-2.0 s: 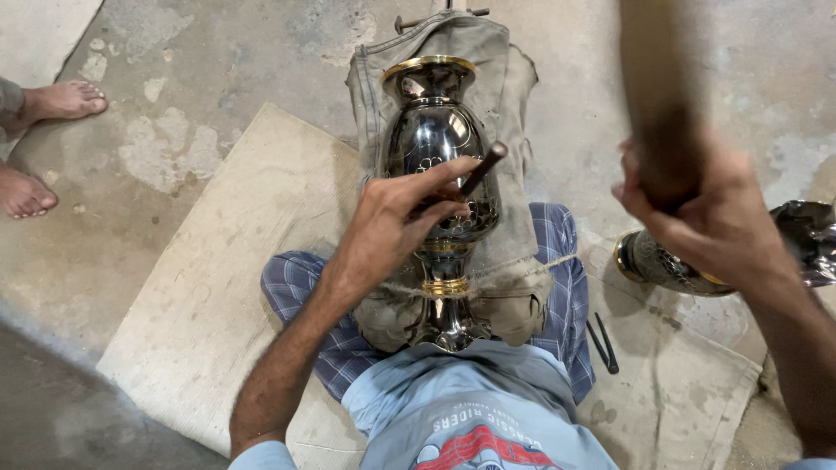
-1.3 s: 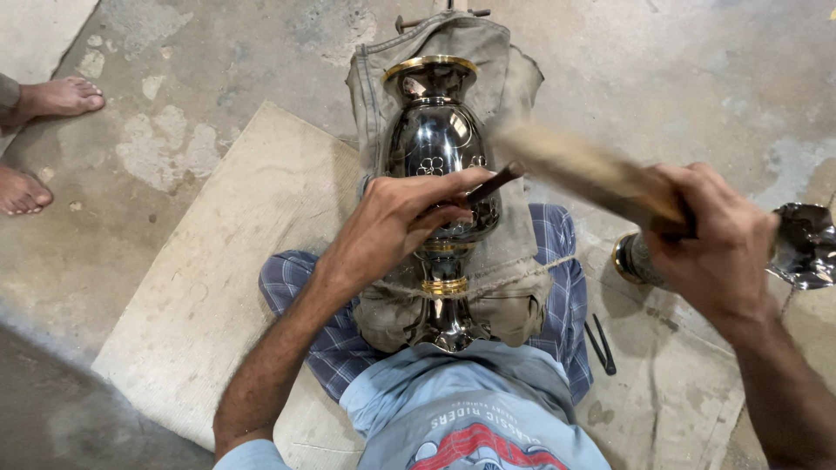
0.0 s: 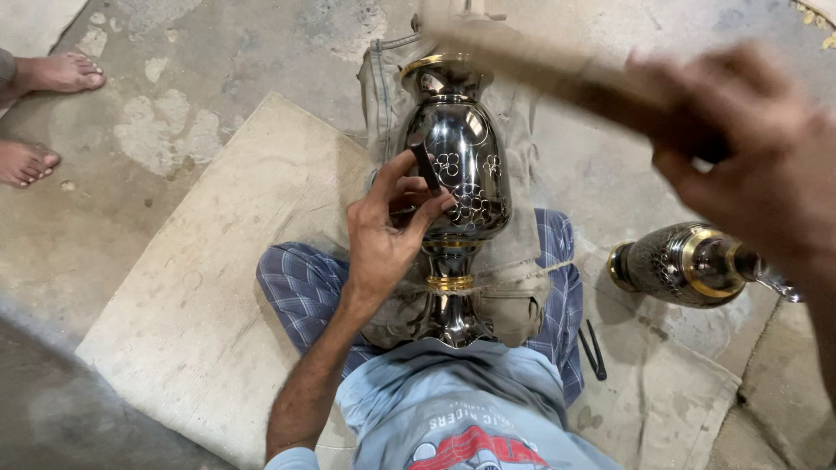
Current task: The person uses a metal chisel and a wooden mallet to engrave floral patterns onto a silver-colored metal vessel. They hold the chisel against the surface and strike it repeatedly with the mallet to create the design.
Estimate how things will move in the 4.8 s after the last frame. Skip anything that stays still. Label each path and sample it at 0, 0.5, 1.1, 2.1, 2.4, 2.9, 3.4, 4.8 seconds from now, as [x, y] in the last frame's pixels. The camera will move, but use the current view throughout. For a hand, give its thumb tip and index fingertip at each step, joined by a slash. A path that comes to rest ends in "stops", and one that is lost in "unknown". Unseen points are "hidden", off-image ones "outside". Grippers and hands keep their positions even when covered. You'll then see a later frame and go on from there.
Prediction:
dark metal chisel: [427, 171] [420, 177] [415, 184] [520, 224] [523, 235] [515, 210] [437, 177] [476, 184]
wooden stick mallet: [581, 86] [487, 111] [484, 78] [654, 252] [601, 244] [616, 220] [574, 178] [585, 162]
left hand: [445, 199]/[422, 153] [441, 202]/[420, 168] [437, 202]/[414, 174] [470, 228]/[530, 211] [476, 218]/[533, 220] [468, 212]/[513, 197] [455, 204]/[437, 162] [467, 216]/[472, 173]
right hand: [655, 146]/[641, 80] [600, 97]/[537, 43] [625, 127]/[567, 69] [619, 246]/[635, 226] [615, 253]/[636, 239] [633, 241]/[654, 224] [643, 222]/[627, 176] [662, 179]/[651, 120]

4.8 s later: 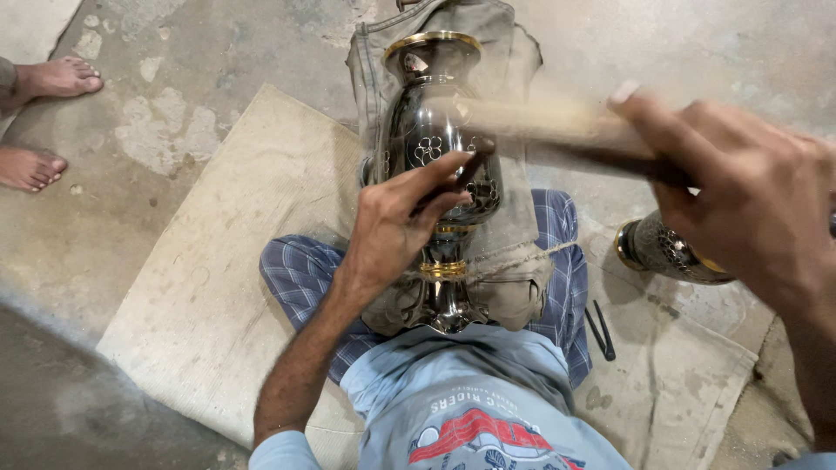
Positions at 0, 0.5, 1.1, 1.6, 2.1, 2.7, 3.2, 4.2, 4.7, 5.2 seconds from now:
dark metal chisel: [470, 167] [492, 185] [486, 173] [498, 165] [477, 162] [431, 159] [439, 158] [508, 182] [516, 213] [481, 146]
wooden stick mallet: [581, 138] [588, 171] [606, 196] [674, 132] [726, 103] [601, 63] [588, 81] [556, 199] [635, 260] [652, 278]
left hand: [463, 201]/[465, 156] [464, 206]/[494, 168] [467, 198]/[492, 161] [469, 201]/[495, 152] [461, 199]/[472, 151] [450, 189]/[430, 145] [451, 188]/[438, 144] [465, 208]/[508, 172] [460, 205]/[512, 198] [454, 183]/[482, 134]
right hand: [664, 152]/[648, 90] [671, 183]/[661, 153] [624, 233]/[634, 196] [645, 202]/[667, 161] [678, 180]/[693, 135] [669, 133]/[658, 66] [662, 129]/[639, 41] [605, 231]/[602, 184] [608, 239]/[627, 216] [522, 278]/[537, 271]

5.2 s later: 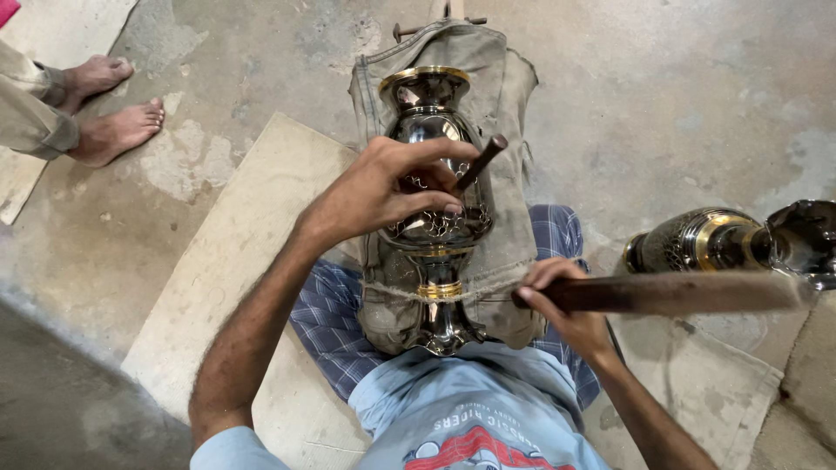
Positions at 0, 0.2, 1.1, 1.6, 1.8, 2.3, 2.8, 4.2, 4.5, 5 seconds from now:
dark metal chisel: [477, 167] [495, 182] [503, 208] [486, 167] [480, 159] [493, 184] [502, 234] [500, 198] [484, 166] [480, 140]
wooden stick mallet: [660, 292] [643, 226] [605, 214] [611, 155] [592, 173] [705, 156] [668, 287] [596, 214] [576, 208] [565, 204]
left hand: [452, 204]/[477, 155] [461, 210]/[499, 168] [458, 215]/[506, 190] [460, 206]/[481, 159] [459, 201]/[476, 155] [460, 217]/[493, 170] [447, 221]/[506, 214] [456, 217]/[505, 183] [458, 191]/[487, 156] [463, 186]/[476, 133]
right hand: [527, 294]/[542, 287] [545, 276]/[551, 270] [611, 243]/[636, 231] [633, 209]/[654, 184] [620, 222]/[641, 187] [628, 230]/[653, 200] [623, 251]/[640, 229] [629, 242]/[653, 206] [621, 251]/[615, 206] [592, 254]/[595, 195]

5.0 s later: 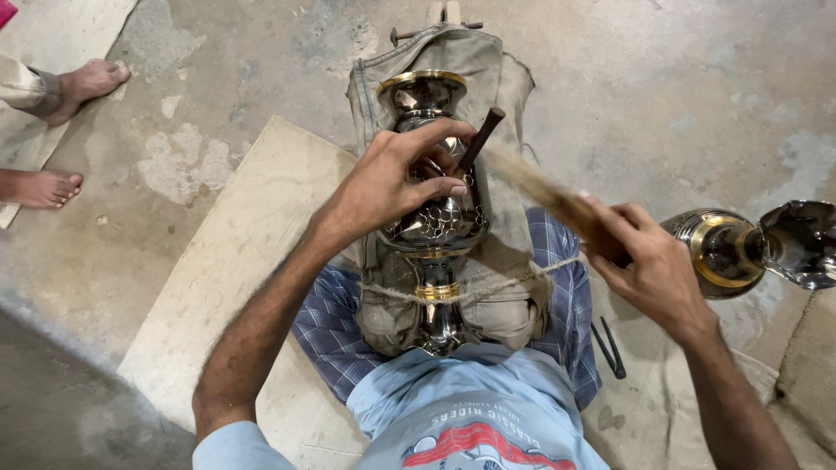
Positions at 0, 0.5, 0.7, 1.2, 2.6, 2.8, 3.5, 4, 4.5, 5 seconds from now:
dark metal chisel: [477, 144] [469, 138] [461, 135] [447, 131] [460, 137] [454, 135] [446, 135] [337, 212] [366, 266] [375, 224]
wooden stick mallet: [562, 206] [597, 119] [583, 117] [599, 86] [628, 76] [635, 67] [590, 80] [569, 183] [446, 335] [473, 289]
shiny engraved metal vase with gold trim: [432, 198] [432, 198] [432, 198] [432, 198] [432, 198] [432, 198] [432, 198] [432, 198] [433, 191] [432, 174]
left hand: [461, 188]/[474, 136] [456, 184]/[465, 132] [456, 185]/[458, 130] [455, 182]/[444, 126] [459, 189]/[456, 131] [456, 190]/[448, 131] [451, 186]/[441, 129] [380, 227]/[352, 203] [401, 268]/[368, 248] [405, 240]/[381, 216]
right hand: [588, 256]/[591, 197] [654, 163]/[652, 106] [644, 151]/[633, 92] [650, 140]/[644, 69] [654, 148]/[631, 89] [644, 135]/[635, 84] [651, 126]/[625, 66] [566, 264]/[564, 216] [496, 335]/[484, 302] [506, 304]/[500, 277]

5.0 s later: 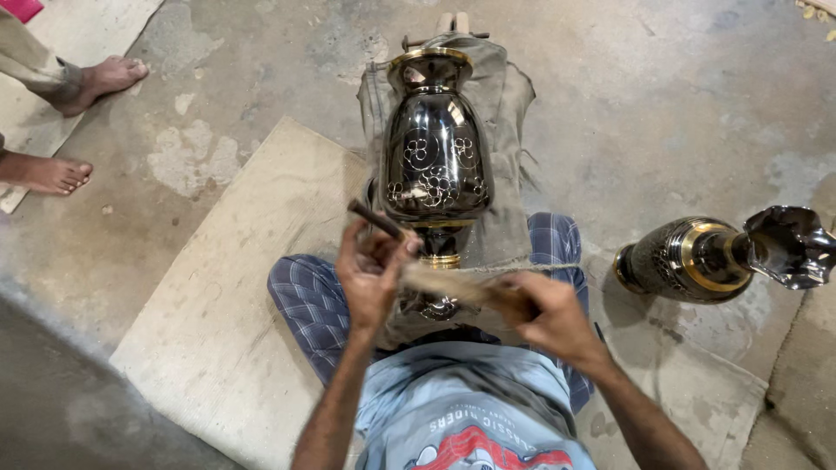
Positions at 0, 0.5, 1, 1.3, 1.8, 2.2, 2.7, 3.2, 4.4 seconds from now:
dark metal chisel: [378, 221] [492, 167] [514, 201] [514, 206] [516, 206] [513, 189] [445, 164] [440, 180] [481, 177]
wooden stick mallet: [470, 290] [645, 250] [588, 202] [624, 235] [648, 233] [605, 191] [579, 149] [503, 154] [541, 151]
left hand: [407, 237]/[384, 213] [466, 187]/[492, 151] [477, 198]/[515, 189] [481, 203]/[518, 192] [481, 202]/[519, 190] [473, 191]/[509, 176] [454, 191]/[446, 152] [448, 192]/[435, 160] [462, 201]/[480, 163]
right hand: [502, 307]/[497, 279] [518, 272]/[529, 270] [535, 275]/[556, 260] [538, 266]/[553, 263] [542, 266]/[552, 268] [558, 256]/[573, 253] [586, 227]/[626, 182] [608, 161]/[581, 106] [607, 199]/[625, 166]

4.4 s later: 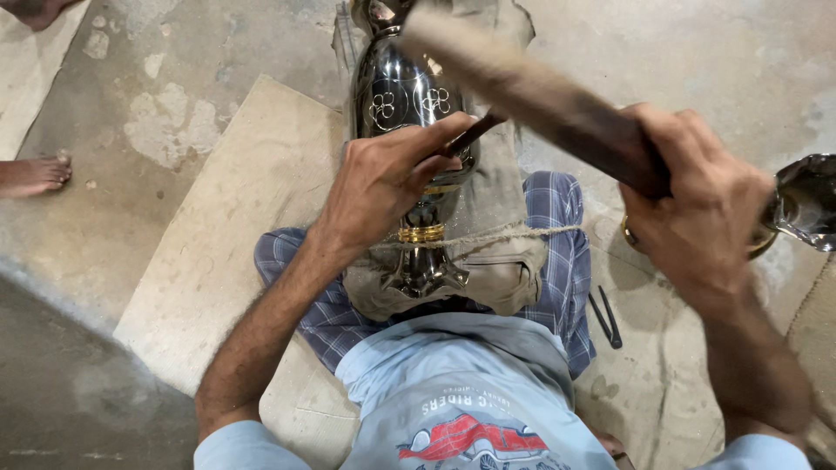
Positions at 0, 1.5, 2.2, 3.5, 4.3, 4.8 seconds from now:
dark metal chisel: [470, 134] [461, 105] [463, 100] [510, 141] [512, 164] [514, 170]
wooden stick mallet: [538, 101] [530, 116] [624, 47] [573, 137] [584, 172] [547, 173]
left hand: [451, 162]/[468, 118] [448, 144]/[455, 89] [445, 139]/[458, 94] [464, 165]/[504, 129] [473, 165]/[517, 149] [468, 164]/[513, 154]
right hand: [613, 154]/[635, 114] [589, 169]/[587, 113] [621, 109]/[621, 37] [592, 195]/[604, 172] [565, 218]/[583, 199] [546, 235]/[573, 187]

